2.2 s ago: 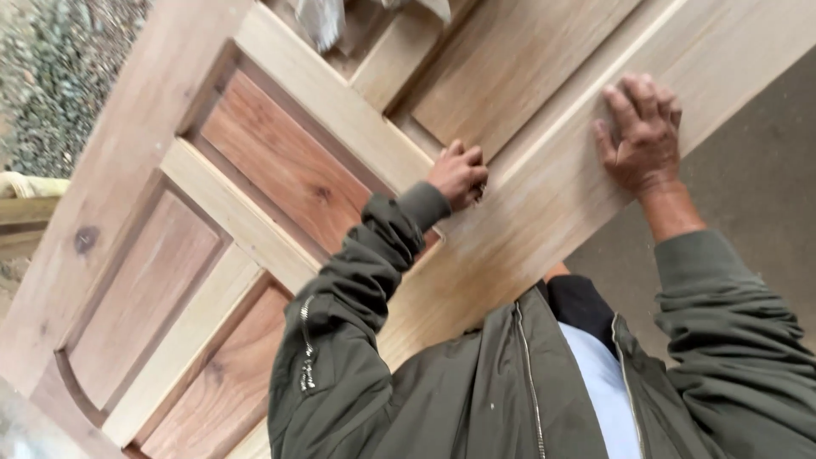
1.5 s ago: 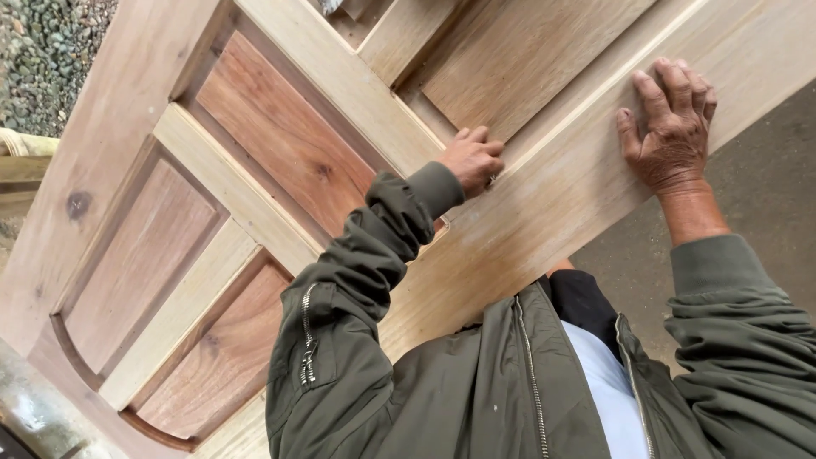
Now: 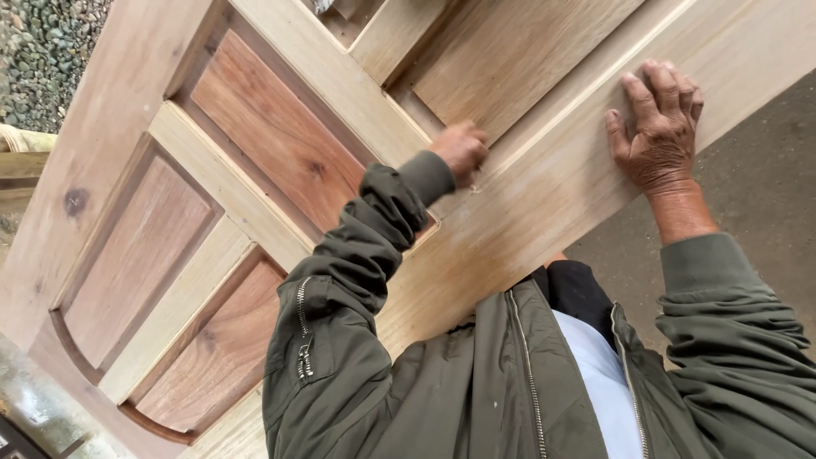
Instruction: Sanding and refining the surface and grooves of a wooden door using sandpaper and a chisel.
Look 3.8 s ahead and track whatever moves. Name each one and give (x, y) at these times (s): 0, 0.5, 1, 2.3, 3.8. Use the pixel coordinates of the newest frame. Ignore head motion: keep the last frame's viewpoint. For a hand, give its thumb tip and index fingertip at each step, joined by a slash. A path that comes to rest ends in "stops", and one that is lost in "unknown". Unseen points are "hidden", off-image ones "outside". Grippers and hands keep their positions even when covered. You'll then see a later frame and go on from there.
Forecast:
folded maroon sandpaper: hidden hidden (473, 163) (483, 174) (468, 200)
left hand: (476, 154)/(476, 168) (477, 166)/(477, 178) (465, 156)/(465, 165) (467, 178)/(471, 184) (471, 203)/(474, 203)

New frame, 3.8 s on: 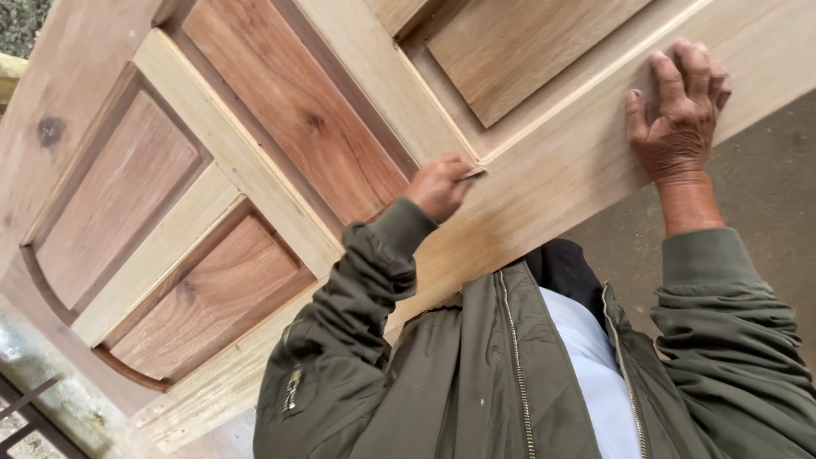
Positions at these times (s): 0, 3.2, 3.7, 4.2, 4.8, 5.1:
folded maroon sandpaper: (473, 175) (392, 219) stops
blue-handled chisel: hidden (476, 43) (437, 97) (439, 99) (438, 100) (434, 104)
left hand: (478, 177)/(480, 178) (482, 128)/(465, 117) (468, 135)/(464, 139) (468, 136)/(467, 141) (466, 136)/(466, 145) (465, 137)/(466, 149)
right hand: (633, 93)/(655, 59) outside (377, 54)/(404, 76) (385, 46)/(409, 64) (389, 52)/(410, 72) (391, 67)/(405, 83)

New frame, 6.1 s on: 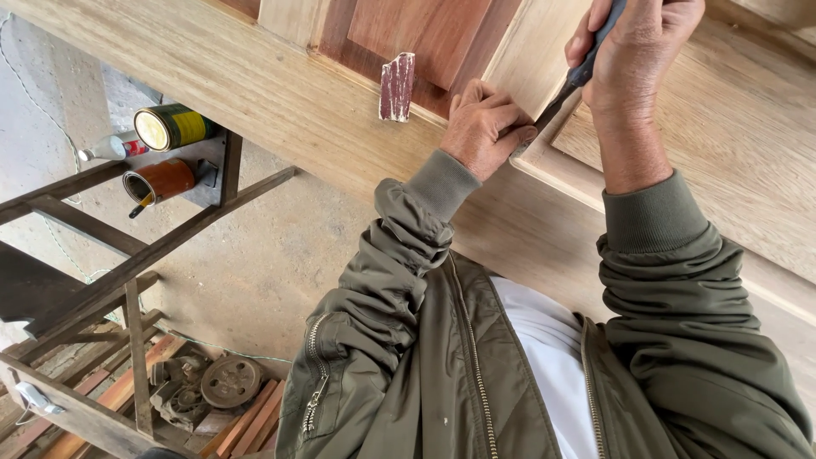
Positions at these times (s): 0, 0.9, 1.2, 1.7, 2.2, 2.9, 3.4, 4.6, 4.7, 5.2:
blue-handled chisel: (575, 78) (560, 72) (583, 78) (574, 74) (573, 79) (546, 70) (544, 69) (503, 73) (500, 75) (512, 86)
left hand: (537, 130)/(525, 135) (532, 133)/(518, 137) (538, 132)/(529, 136) (536, 132)/(523, 134) (537, 132)/(525, 135) (526, 128)/(511, 134) (526, 126)/(515, 132) (513, 131)/(499, 143) (511, 132)/(497, 144) (505, 141)/(500, 148)
right hand: outside/(608, 26) outside/(580, 16) outside/(621, 31) outside/(607, 19) outside/(600, 29) outside/(545, 19) (555, 1)/(540, 20) (479, 19)/(481, 46) (474, 26)/(476, 48) (468, 31)/(487, 70)

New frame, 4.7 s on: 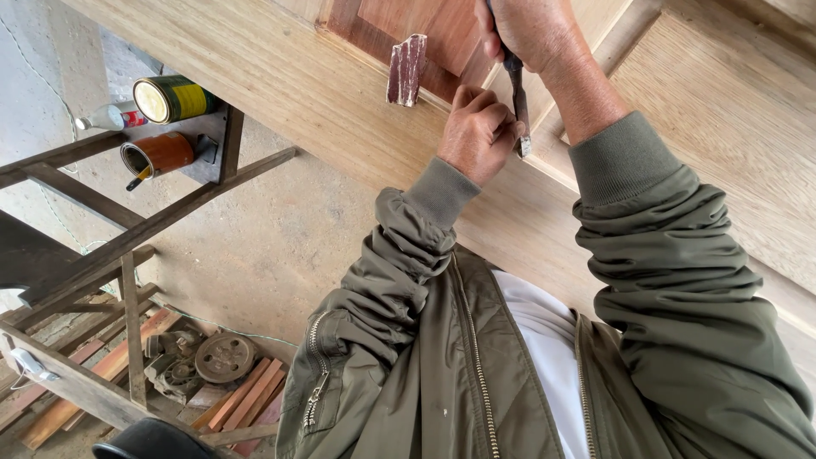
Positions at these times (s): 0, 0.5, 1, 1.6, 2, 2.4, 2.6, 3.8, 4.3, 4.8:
blue-handled chisel: (513, 61) (525, 73) (650, 77) (765, 170) (644, 101) (627, 91) (628, 93) hidden (680, 109) (641, 194)
left hand: (519, 121)/(505, 133) (513, 131)/(507, 137) (535, 215)/(541, 198) (537, 208)/(536, 186) (530, 138)/(521, 133) (536, 138)/(526, 135) (537, 140)/(525, 138) (527, 127)/(522, 128) (512, 136)/(511, 136) (553, 162)/(569, 175)
right hand: (489, 7)/(490, 31) (483, 12)/(500, 55) (615, 92)/(653, 67) outside/(797, 120) outside/(700, 50) outside/(684, 58) (812, 13)/(686, 58) unknown

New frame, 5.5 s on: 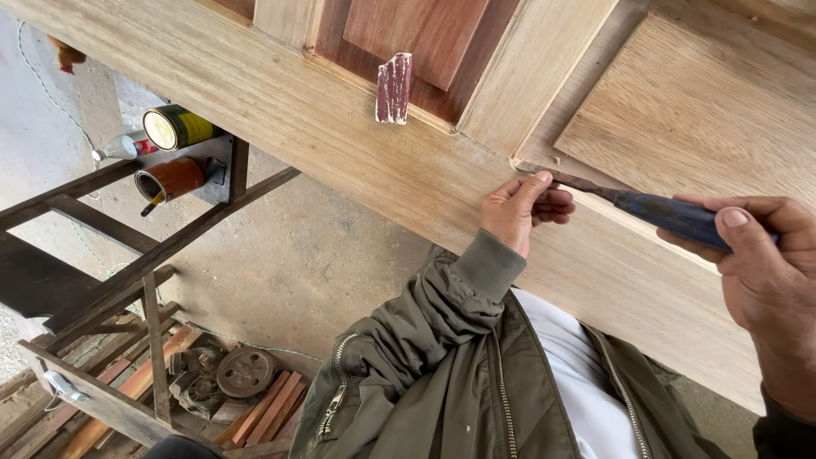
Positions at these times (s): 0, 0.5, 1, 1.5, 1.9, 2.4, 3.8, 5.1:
blue-handled chisel: (629, 201) (623, 206) (619, 209) (587, 240) (592, 233) (555, 249) (533, 257) (497, 237)
left hand: (548, 173)/(560, 185) (542, 171)/(552, 184) (544, 170)/(554, 183) (541, 180)/(544, 200) (538, 179)/(541, 199) (535, 184)/(535, 200) (523, 183)/(516, 202) (521, 178)/(514, 196)
right hand: (731, 211)/(712, 212) (715, 219)/(708, 233) (713, 225)/(708, 237) (625, 288)/(607, 247) (634, 267)/(600, 228) (578, 289)/(568, 247) (541, 294)/(544, 248) (492, 277)/(506, 239)

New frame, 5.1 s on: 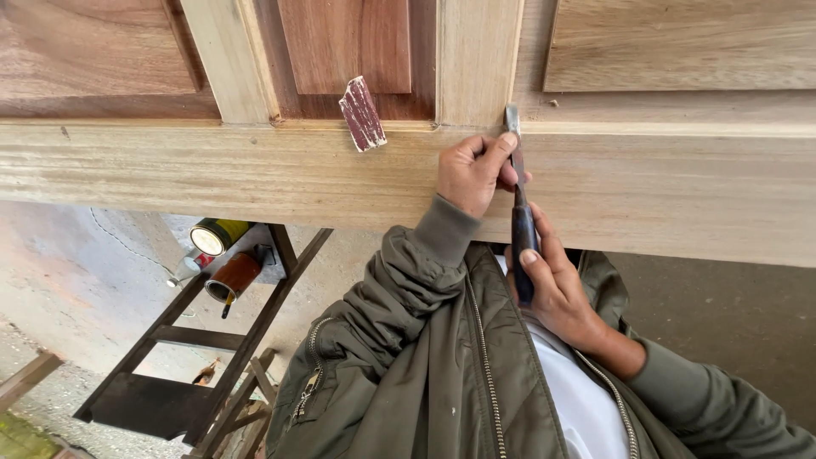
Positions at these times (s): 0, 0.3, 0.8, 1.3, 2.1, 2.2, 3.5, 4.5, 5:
blue-handled chisel: (522, 209) (662, 164) (697, 163) (646, 162) (646, 131) (643, 129) (635, 158) (692, 154) (728, 112)
left hand: (519, 139)/(520, 160) (486, 111)/(479, 118) (517, 184)/(532, 176) (547, 131)/(563, 152) (538, 125)/(559, 138) (536, 125)/(557, 138) (497, 131)/(502, 139) (470, 150)/(466, 150) (409, 141)/(398, 121)
right hand: (534, 252)/(532, 207) (637, 226)/(663, 174) (696, 235)/(708, 168) (693, 190)/(659, 150) (703, 145)/(655, 113) (701, 144)/(652, 112) (651, 204)/(625, 180) (739, 184)/(721, 137) (773, 145)/(733, 130)

